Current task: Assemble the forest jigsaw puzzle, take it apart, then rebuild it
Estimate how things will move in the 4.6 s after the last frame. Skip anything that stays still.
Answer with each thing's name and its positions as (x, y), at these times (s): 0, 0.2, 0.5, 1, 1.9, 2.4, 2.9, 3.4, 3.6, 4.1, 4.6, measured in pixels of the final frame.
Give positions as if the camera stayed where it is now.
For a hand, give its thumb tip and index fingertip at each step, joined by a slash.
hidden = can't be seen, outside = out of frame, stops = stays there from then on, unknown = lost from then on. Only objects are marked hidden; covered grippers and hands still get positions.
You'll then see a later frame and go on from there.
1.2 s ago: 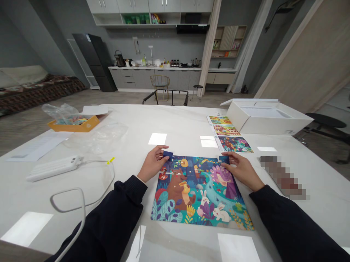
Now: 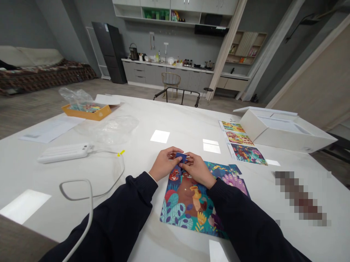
dark blue corner piece: (181, 157) (182, 159) (178, 153) (170, 149) (188, 152) (211, 182) (163, 151) (165, 151) (165, 151) hidden hidden
dark teal corner piece: (235, 169) (235, 169) (235, 169) (235, 169) (241, 167) (216, 182) hidden hidden hidden hidden hidden
blue and red puzzle piece: (177, 167) (177, 167) (177, 167) (177, 167) (177, 167) (177, 167) (177, 167) (177, 167) (177, 168) (165, 151) (166, 151)
left hand: (182, 159)/(183, 154) (183, 160)/(186, 157) (179, 154)/(180, 149) (173, 151)/(171, 145) (188, 158)/(185, 145) (214, 192)/(220, 177) (165, 156)/(164, 148) (175, 173)/(178, 165) (176, 173)/(177, 165) (165, 154)/(164, 150) (172, 187)/(173, 178)
right hand: (179, 165)/(180, 160) (179, 165)/(179, 161) (178, 166)/(177, 163) (229, 158)/(225, 151) (239, 169)/(244, 165) (219, 180)/(217, 177) (254, 163)/(247, 161) (247, 167)/(244, 166) (246, 167)/(244, 166) (245, 168)/(243, 167) (243, 169)/(241, 167)

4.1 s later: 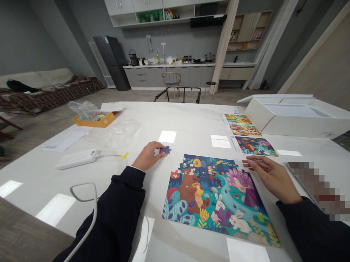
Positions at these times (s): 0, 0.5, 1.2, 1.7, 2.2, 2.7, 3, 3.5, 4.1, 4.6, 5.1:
red fox puzzle piece: (175, 175) (175, 175) (174, 169) (165, 149) (165, 149) (165, 149) (165, 149) hidden hidden hidden hidden
red and teal puzzle piece: (173, 192) (173, 192) (173, 192) (173, 192) (171, 178) (171, 181) (169, 181) (165, 149) stops
teal leaf corner piece: (171, 210) (171, 210) (171, 210) (171, 210) (171, 210) (171, 210) (171, 210) (171, 210) (171, 210) (171, 210) (163, 202)
left hand: (166, 153)/(165, 149) (174, 185)/(174, 176) (173, 166)/(172, 162) (163, 146)/(162, 145) (169, 186)/(174, 174) (169, 190)/(170, 178) (169, 189)/(170, 178) (166, 144)/(164, 143) (169, 155)/(170, 147) (169, 191)/(175, 170) (163, 213)/(166, 198)
right hand: (249, 161)/(247, 160) (247, 162)/(246, 160) (243, 164)/(242, 162) (235, 173)/(234, 162) (236, 174)/(234, 162) (233, 187)/(229, 160) (233, 186)/(230, 160) stops

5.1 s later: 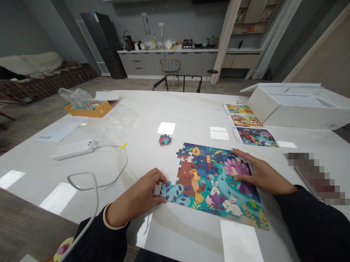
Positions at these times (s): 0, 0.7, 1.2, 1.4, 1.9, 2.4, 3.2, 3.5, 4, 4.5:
teal leaf corner piece: (164, 191) (163, 137) (166, 138) (166, 139) (166, 139) (166, 139) hidden hidden hidden hidden
dark blue edge piece: (181, 152) (181, 152) (181, 152) (181, 152) (184, 151) (185, 148) (175, 131) (166, 136) (168, 138) (168, 138)
left hand: (164, 200)/(167, 186) (160, 143)/(157, 139) (160, 138)/(161, 133) (176, 141)/(181, 137) (183, 158)/(186, 151) (188, 151)/(189, 144) (174, 131)/(172, 130) (165, 134)/(163, 133) (177, 142)/(177, 133) (198, 155)/(197, 147)
right hand: (233, 174)/(232, 150) (233, 174)/(232, 150) (235, 166)/(235, 150) stops

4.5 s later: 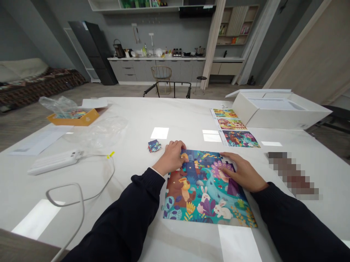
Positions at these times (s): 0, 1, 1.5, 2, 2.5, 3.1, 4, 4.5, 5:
yellow owl puzzle piece: (185, 156) (186, 155) (155, 145) (154, 145) hidden hidden hidden hidden hidden
blue and teal edge piece: (195, 155) (195, 155) (195, 155) (195, 155) (161, 135) (156, 144) stops
left hand: (186, 159)/(185, 151) (186, 154)/(185, 153) (154, 142)/(151, 139) (198, 161)/(196, 154) (165, 138)/(162, 135) (156, 140)/(155, 138) (205, 160)/(206, 153) (206, 159)/(206, 156) (205, 161)/(207, 160)
right hand: (220, 166)/(220, 154) (220, 167)/(215, 158) (221, 166)/(217, 156) (219, 166)/(219, 152) (219, 166)/(218, 153) (218, 164)/(218, 151) (214, 163)/(218, 152) (220, 157)/(220, 155) (222, 158)/(222, 158)

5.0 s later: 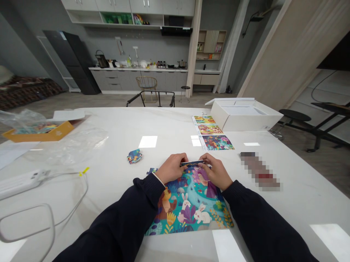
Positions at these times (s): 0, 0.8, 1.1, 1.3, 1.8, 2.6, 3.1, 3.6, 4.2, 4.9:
blue piece with yellow fish: (186, 164) (186, 164) (186, 163) (187, 163) (187, 164) (184, 154) (190, 159) (131, 148) (135, 154) (135, 155)
blue and yellow edge piece: (198, 162) (198, 163) (201, 162) (192, 174) (193, 172) (192, 172) (197, 162) hidden hidden hidden
left hand: (185, 168)/(187, 166) (185, 168)/(186, 166) (185, 167)/(186, 166) (186, 167)/(187, 167) (187, 167)/(188, 168) (185, 157)/(186, 154) (194, 163)/(195, 157) (134, 147)/(129, 145) (131, 151)/(130, 150) (186, 199)/(190, 189)
right hand: (200, 163)/(201, 163) (201, 164)/(200, 166) (202, 164)/(203, 163) (194, 175)/(195, 176) (194, 174)/(195, 175) (194, 174)/(196, 176) (197, 164)/(196, 160) (206, 156)/(203, 151) (206, 157)/(205, 153) (206, 177)/(203, 164)

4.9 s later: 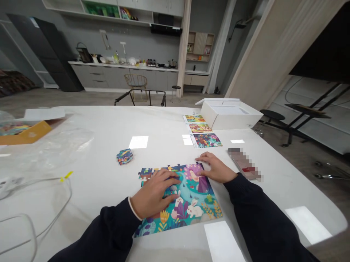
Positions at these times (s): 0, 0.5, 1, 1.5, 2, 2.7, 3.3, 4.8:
pink peacock puzzle piece: (197, 167) (198, 166) (197, 166) (204, 162) (186, 177) (187, 180) (184, 178) (184, 185)
purple peacock puzzle piece: (201, 177) (201, 177) (201, 177) (201, 177) (202, 177) (202, 177) (190, 170) hidden
purple and green puzzle piece: (205, 188) (205, 188) (205, 188) (205, 188) (205, 188) (205, 188) (205, 188) (213, 185)
left hand: (179, 196)/(182, 186) (177, 193)/(182, 188) (181, 193)/(193, 178) (182, 193)/(193, 178) (189, 187)/(189, 175) (187, 193)/(192, 183) (185, 179)/(184, 170) (187, 186)/(191, 178)
right hand: (197, 174)/(194, 161) (198, 171)/(196, 162) (198, 170)/(196, 162) (202, 161)/(203, 158) (184, 179)/(185, 163) (204, 189)/(202, 173) (192, 171)/(191, 167) (205, 187)/(213, 183)

